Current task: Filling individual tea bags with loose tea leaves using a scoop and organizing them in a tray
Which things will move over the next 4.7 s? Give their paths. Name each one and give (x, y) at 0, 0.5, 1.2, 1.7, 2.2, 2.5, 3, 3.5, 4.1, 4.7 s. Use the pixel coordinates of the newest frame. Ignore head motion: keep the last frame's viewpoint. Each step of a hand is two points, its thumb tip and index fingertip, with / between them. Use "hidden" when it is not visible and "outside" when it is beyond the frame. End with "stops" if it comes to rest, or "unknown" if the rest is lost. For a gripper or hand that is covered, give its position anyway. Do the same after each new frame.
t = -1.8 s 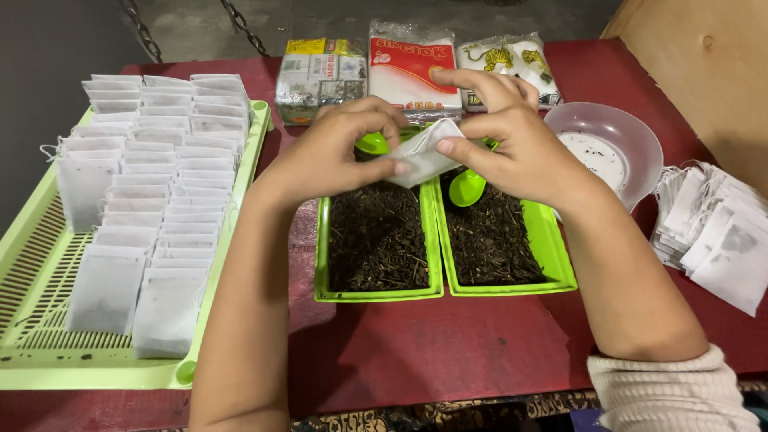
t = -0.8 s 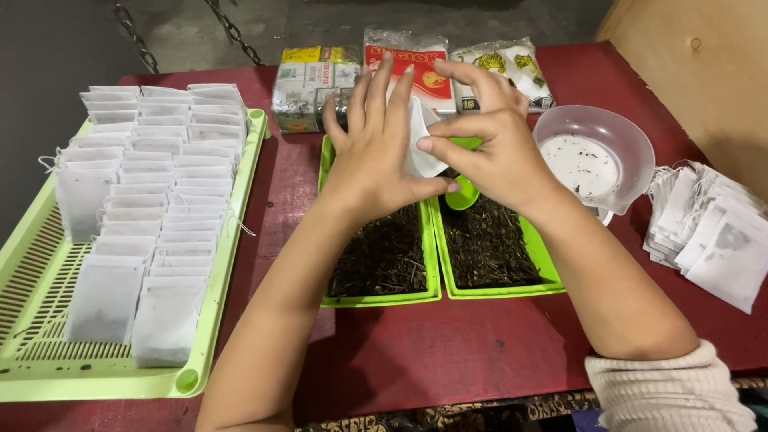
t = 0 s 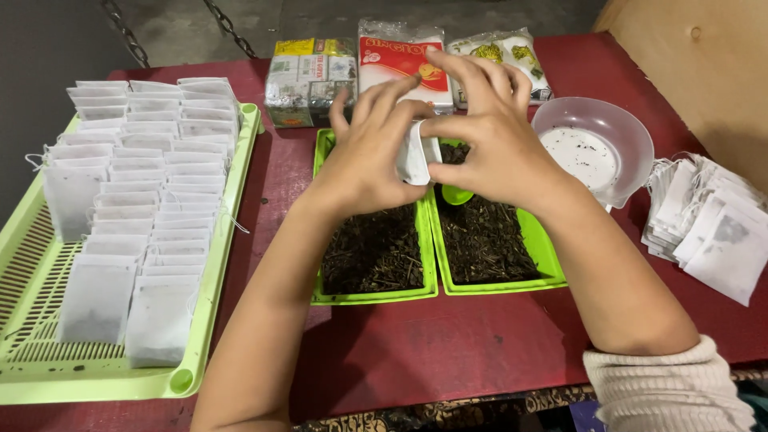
white drawstring tea bag: (416, 154) (381, 145) (374, 147) (370, 147) (370, 151) (371, 151) (375, 154) (378, 155) (393, 171) (389, 178)
green plastic scoop: (457, 192) (457, 192) (476, 157) (497, 132) (503, 148) (505, 146) (504, 156) (503, 159) (491, 137) (439, 162)
left hand: (431, 196)/(429, 115) (401, 159)/(403, 108) (394, 170)/(399, 108) (382, 169)/(390, 118) (383, 172)/(391, 124) (383, 172)/(393, 123) (386, 176)/(395, 123) (389, 178)/(396, 127) (402, 192)/(411, 143) (399, 197)/(418, 148)
right hand: (423, 169)/(418, 143) (483, 129)/(461, 118) (492, 154)/(495, 139) (502, 139)/(506, 124) (518, 147)/(525, 143) (523, 139)/(531, 139) (519, 144)/(520, 145) (527, 137)/(526, 141) (526, 110)/(519, 114) (457, 191)/(460, 172)

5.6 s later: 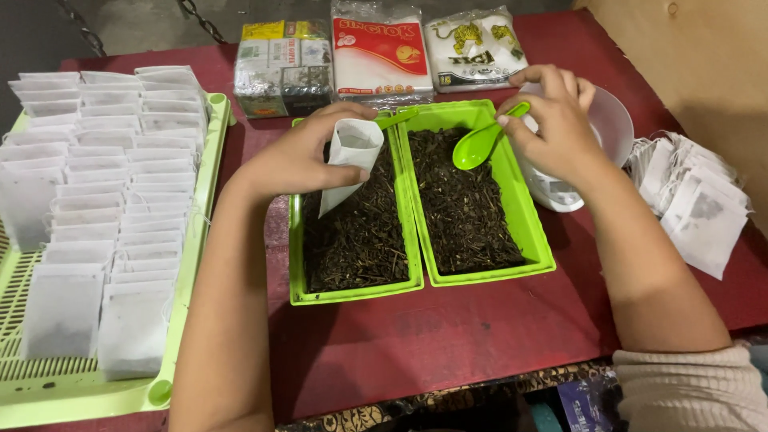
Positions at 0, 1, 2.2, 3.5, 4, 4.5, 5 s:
white drawstring tea bag: (349, 158) (349, 161) (377, 176) (378, 177) (377, 177) (376, 178) (356, 164)
green plastic scoop: (487, 139) (483, 215) (469, 145) (445, 137) (440, 143) (436, 145) (466, 122)
left hand: (362, 178)/(377, 121) (361, 182)/(371, 139) (386, 201)/(397, 154) (398, 199)/(406, 150) (397, 199)/(406, 152) (395, 196)/(405, 149) (370, 161)/(375, 125)
right hand: (504, 119)/(503, 117) (472, 198)/(475, 200) (493, 113)/(485, 120) (476, 128)/(478, 129) (468, 140)/(474, 137) (462, 148)/(472, 140) (505, 100)/(510, 104)

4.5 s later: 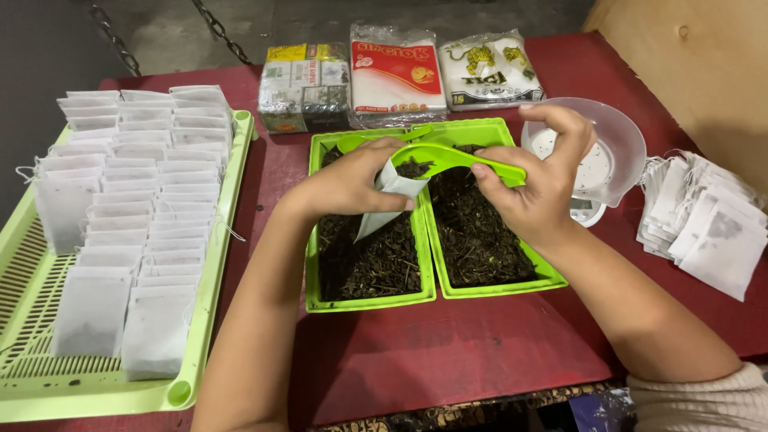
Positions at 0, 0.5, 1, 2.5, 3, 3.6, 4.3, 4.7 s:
white drawstring tea bag: (391, 191) (372, 176) (387, 171) (442, 171) (426, 161) (426, 155) (441, 161) (436, 161)
green plastic scoop: (451, 158) (481, 138) (478, 185) stops
left hand: (409, 208)/(420, 164) (387, 174)/(391, 140) (398, 152)/(415, 125) (435, 208)/(439, 170) (435, 196)/(442, 160) (431, 203)/(436, 165) (427, 204)/(437, 173) (430, 203)/(437, 175)
right hand: (475, 163)/(486, 155) (518, 118)/(523, 121) (464, 158)/(470, 125) (440, 197)/(442, 166) (442, 194)/(452, 176) (441, 187)/(452, 177) (441, 195)/(444, 178) (439, 201)/(442, 176)

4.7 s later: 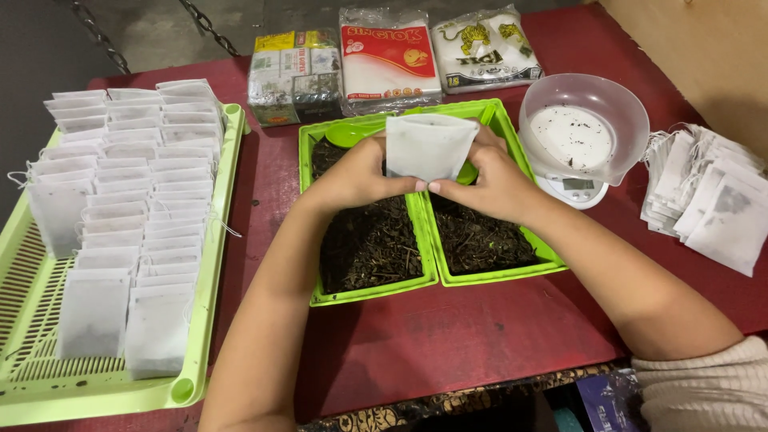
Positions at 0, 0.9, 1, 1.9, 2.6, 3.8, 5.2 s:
white drawstring tea bag: (428, 148) (418, 135) (418, 136) (419, 140) (414, 139) (418, 132) (414, 138)
left hand: (424, 191)/(430, 161) (421, 191)/(427, 154) (420, 189)/(425, 153) (424, 193)/(429, 154) (420, 191)/(427, 148) (418, 181)/(426, 150) (403, 188)/(405, 166)
right hand: (433, 188)/(435, 162) (436, 180)/(440, 164) (436, 180)/(444, 160) (435, 187)/(438, 168) (435, 184)/(440, 170) (439, 175)/(445, 172) (438, 173)/(451, 170)

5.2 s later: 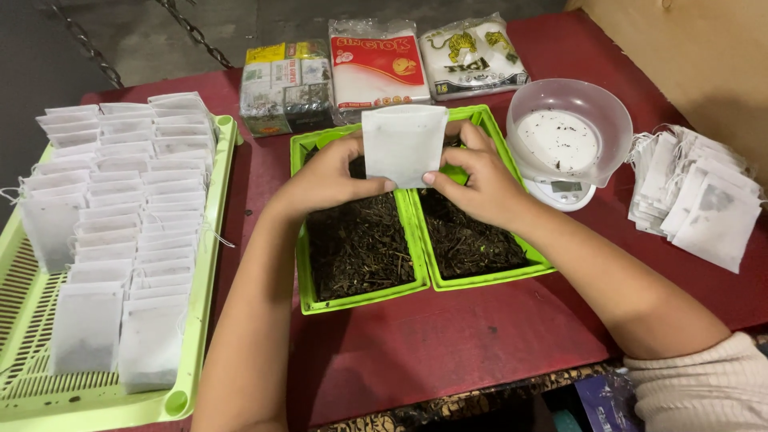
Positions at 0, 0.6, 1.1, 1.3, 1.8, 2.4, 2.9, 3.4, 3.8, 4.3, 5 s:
white drawstring tea bag: (403, 145) (420, 140) (457, 98) (457, 97) (456, 98) (547, 77) (559, 116) (556, 129) stops
left hand: (394, 195)/(395, 173) (383, 168)/(380, 158) (312, 116)/(313, 119) (315, 116)/(319, 120) (318, 116)/(327, 119) (292, 124)/(308, 123) (278, 138)/(300, 139) (292, 156)/(287, 132) (302, 158)/(290, 135) (305, 160)/(293, 140) (288, 163)/(290, 134)
right hand: (428, 179)/(440, 176) (433, 171)/(440, 162) (460, 138)/(462, 128) (460, 135)/(460, 128) (458, 139)/(460, 127) (567, 101)/(573, 110) (577, 130)/(588, 147) (614, 104)/(608, 104) (606, 111)/(601, 111) (611, 109)/(603, 109) (591, 118)/(589, 108)

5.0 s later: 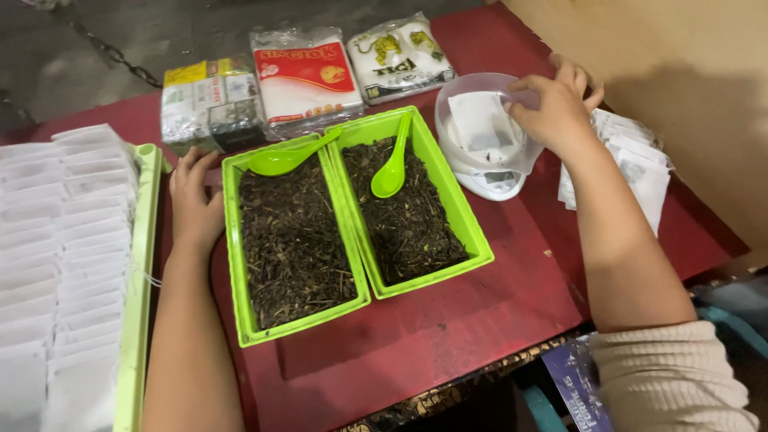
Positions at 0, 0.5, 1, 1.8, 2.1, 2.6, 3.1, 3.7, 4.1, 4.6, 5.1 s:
white drawstring tea bag: (481, 121) (477, 122) (483, 128) (315, 190) (253, 205) (116, 322) outside outside (18, 406) (20, 413) (14, 417)
left hand: (220, 185)/(217, 155) (199, 184)/(201, 144) (204, 149)/(200, 126) (316, 176)/(321, 148) (246, 182)/(253, 178) (83, 306)/(109, 285) outside/(22, 367) outside outside outside outside
right hand: (509, 107)/(507, 97) (471, 111)/(464, 97) (467, 103)/(469, 103) (327, 138)/(326, 139) (291, 179)/(294, 158) (154, 302)/(158, 290) (7, 368)/(43, 347) (16, 381)/(35, 370) (75, 372)/(66, 365) (79, 383)/(65, 372) (68, 394)/(61, 372)

